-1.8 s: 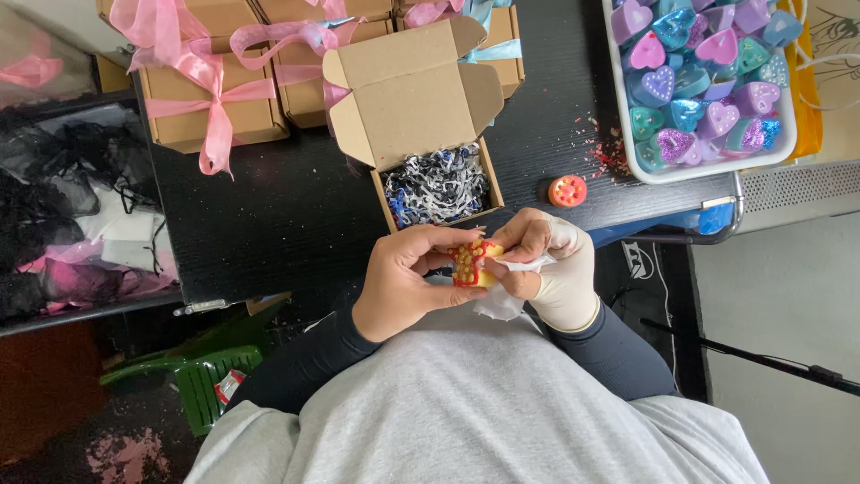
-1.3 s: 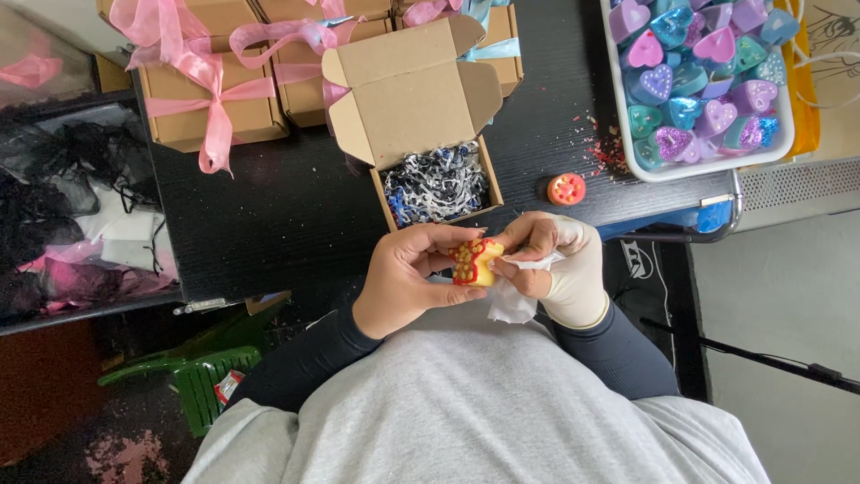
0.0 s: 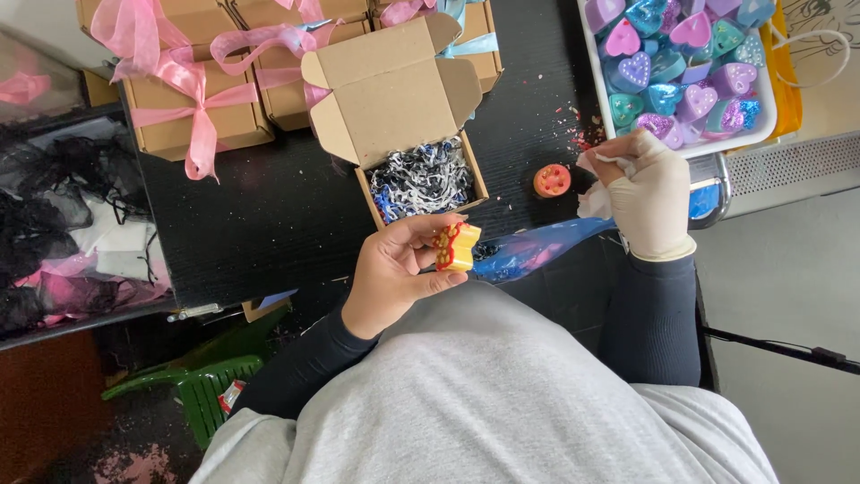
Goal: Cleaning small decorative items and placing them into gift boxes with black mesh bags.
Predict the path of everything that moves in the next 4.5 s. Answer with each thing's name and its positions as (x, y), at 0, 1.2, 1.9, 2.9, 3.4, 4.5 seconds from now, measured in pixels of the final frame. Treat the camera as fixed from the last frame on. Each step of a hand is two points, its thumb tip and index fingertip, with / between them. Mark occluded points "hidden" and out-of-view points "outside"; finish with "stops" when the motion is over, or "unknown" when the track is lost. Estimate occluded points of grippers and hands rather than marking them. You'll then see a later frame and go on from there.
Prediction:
crumpled white wipe: (597, 191) (480, 290) (500, 282) (483, 292) (476, 288) (495, 284)
left hand: (456, 280)/(455, 223) (456, 272)/(451, 229) (457, 268)/(452, 231) (477, 295)/(449, 209) (467, 280)/(455, 214) (457, 273)/(441, 209)
right hand: (594, 160)/(598, 154) (472, 271)/(488, 237) (518, 242)/(523, 229) (480, 276)/(493, 257) (461, 274)/(482, 268) (529, 249)/(520, 247)

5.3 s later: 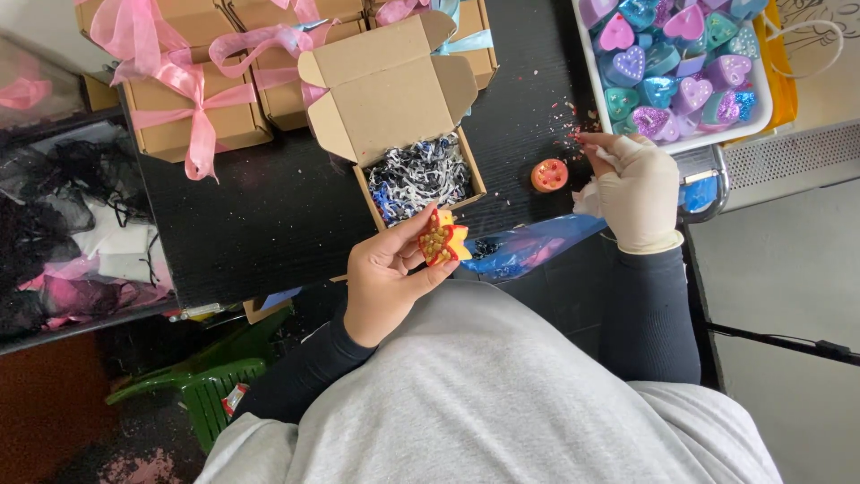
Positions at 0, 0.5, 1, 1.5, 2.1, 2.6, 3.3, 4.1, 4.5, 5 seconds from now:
crumpled white wipe: (589, 196) (589, 200) (595, 227) (492, 273) (468, 292) (468, 294) (475, 293) (599, 204) (601, 205) (599, 234)
left hand: (451, 266)/(436, 208) (454, 266)/(439, 206) (448, 262)/(435, 208) (439, 256)/(429, 221) (450, 268)/(429, 232) (452, 264)/(430, 230) (453, 265)/(437, 225) stops
right hand: (588, 150)/(589, 138) (590, 156)/(588, 130) (608, 213)/(628, 196) (490, 260)/(493, 238) (459, 267)/(476, 244) (467, 256)/(483, 239) (479, 250)/(492, 236) (598, 157)/(605, 131) (599, 154)/(609, 131) (606, 192)/(613, 180)

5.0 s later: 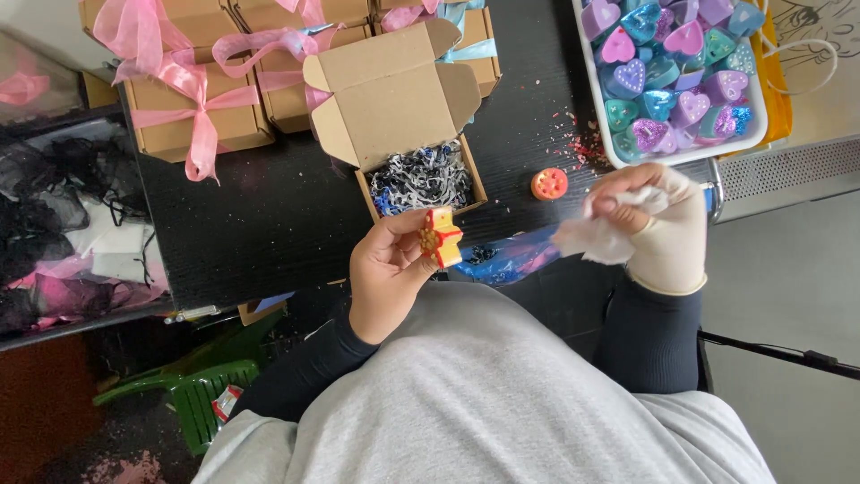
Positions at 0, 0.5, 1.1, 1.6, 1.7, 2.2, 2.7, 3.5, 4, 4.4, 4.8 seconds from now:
yellow flower-shaped soap with red trim: (442, 237) (440, 237) (436, 246) (441, 249) (442, 249) (449, 244) (445, 235) (462, 256) (462, 260) (472, 264) (462, 262)
crumpled white wipe: (599, 235) (478, 287) (474, 286) (560, 226) (598, 205) (600, 196) (607, 202) (507, 274) (503, 260) (510, 269) (585, 193)
left hand: (443, 257)/(432, 221) (440, 243)/(421, 231) (439, 255)/(415, 239) (444, 261)/(417, 239) (444, 262)/(420, 237) (448, 260)/(430, 230) (448, 263)/(439, 224) (462, 274)/(446, 242) (461, 271)/(445, 249) (473, 277)/(460, 250) (461, 271)/(447, 249)
right hand: (607, 194)/(614, 182) (460, 254)/(471, 242) (465, 250)/(478, 243) (566, 188)/(579, 179) (589, 162)/(608, 145) (603, 154)/(591, 139) (586, 182)/(612, 153) (475, 264)/(491, 264) (477, 249)/(488, 244) (496, 239)/(511, 230) (586, 159)/(598, 153)

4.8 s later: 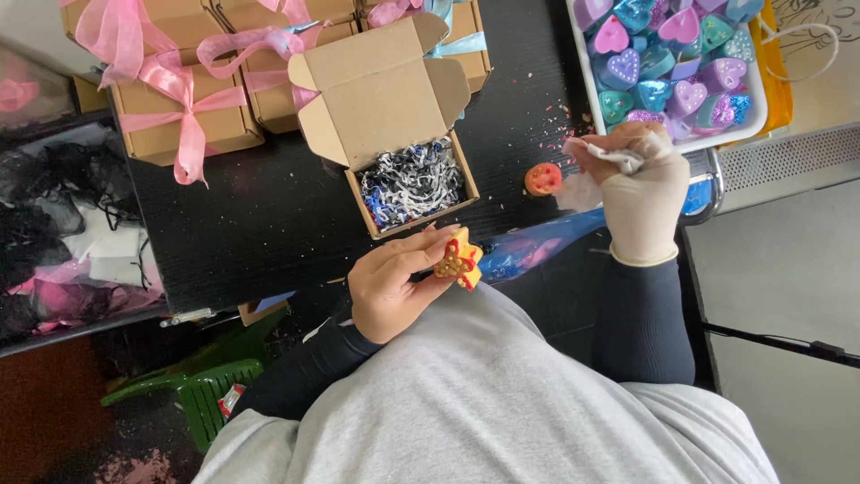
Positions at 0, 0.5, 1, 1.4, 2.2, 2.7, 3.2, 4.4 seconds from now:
yellow flower-shaped soap with red trim: (458, 259) (456, 252) (445, 249) (444, 243) (441, 240) (438, 247) (451, 256) (440, 245)
crumpled white wipe: (582, 187) (596, 186) (530, 253) (471, 279) (457, 283) (460, 282) (486, 269) (595, 190)
left hand: (458, 268)/(442, 246) (456, 263)/(439, 239) (444, 250)/(429, 235) (441, 243)/(424, 239) (436, 246)/(425, 240) (438, 252)/(424, 243) (451, 266)/(434, 247) (441, 258)/(424, 236)
right hand: (583, 153)/(594, 146) (590, 133)/(597, 107) (542, 220)/(555, 214) (468, 248)/(478, 234) (455, 243)/(471, 235) (451, 236)/(470, 233) (473, 228)/(505, 223) (584, 143)/(600, 103)

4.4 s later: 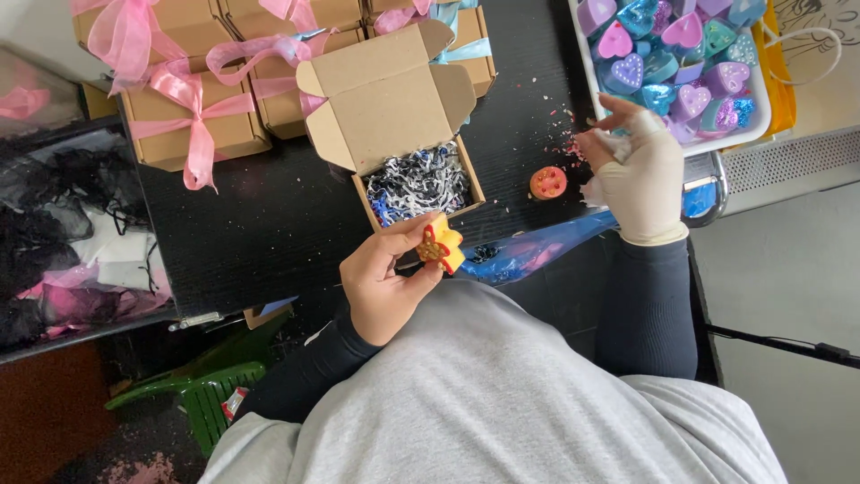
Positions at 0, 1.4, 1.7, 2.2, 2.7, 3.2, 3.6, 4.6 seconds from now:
yellow flower-shaped soap with red trim: (441, 245) (441, 252) (449, 251) (444, 248) (446, 256) (450, 255) (452, 266) (464, 282)
crumpled white wipe: (595, 188) (572, 202) (591, 194) (550, 235) (472, 292) (471, 286) (503, 268) (493, 265)
left hand: (443, 258)/(425, 235) (445, 269)/(423, 248) (450, 269)/(429, 249) (446, 257)/(433, 235) (449, 264)/(429, 252) (447, 264)/(427, 252) (454, 284)/(442, 253) (457, 301)/(456, 264)
right hand: (584, 141)/(599, 101) (573, 155)/(590, 138) (580, 146)/(588, 126) (552, 207)/(569, 178) (464, 269)/(478, 252) (466, 247)/(483, 235) (502, 242)/(528, 235) (470, 261)/(486, 265)

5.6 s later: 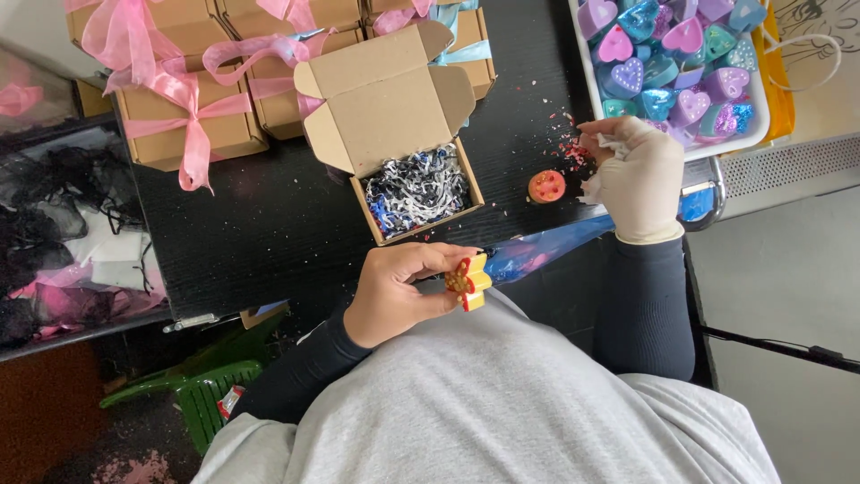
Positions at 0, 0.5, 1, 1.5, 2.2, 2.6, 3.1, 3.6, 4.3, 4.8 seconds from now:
yellow flower-shaped soap with red trim: (469, 281) (458, 269) (457, 272) (456, 283) (462, 274) (459, 264) (465, 275) (451, 258) (444, 253) (445, 257)
crumpled white wipe: (593, 186) (594, 188) (498, 263) (471, 258) (501, 269) (590, 176) (499, 288) (499, 278) (474, 296) (472, 293)
left hand: (463, 296)/(456, 274) (456, 282)/(450, 257) (455, 286)/(453, 255) (450, 295)/(452, 257) (457, 284)/(451, 266) (449, 273)/(443, 258) (457, 284)/(451, 262) (461, 285)/(445, 220) (439, 258)/(435, 249) (441, 258)/(430, 252)
right hand: (590, 146)/(589, 127) (588, 149)/(599, 99) (480, 282)/(492, 270) (452, 269)/(460, 263) (484, 227)/(494, 219) (631, 134)/(637, 124) (483, 303)/(476, 242) (459, 275)/(466, 261) (463, 262)/(478, 254) (464, 255)/(482, 249)

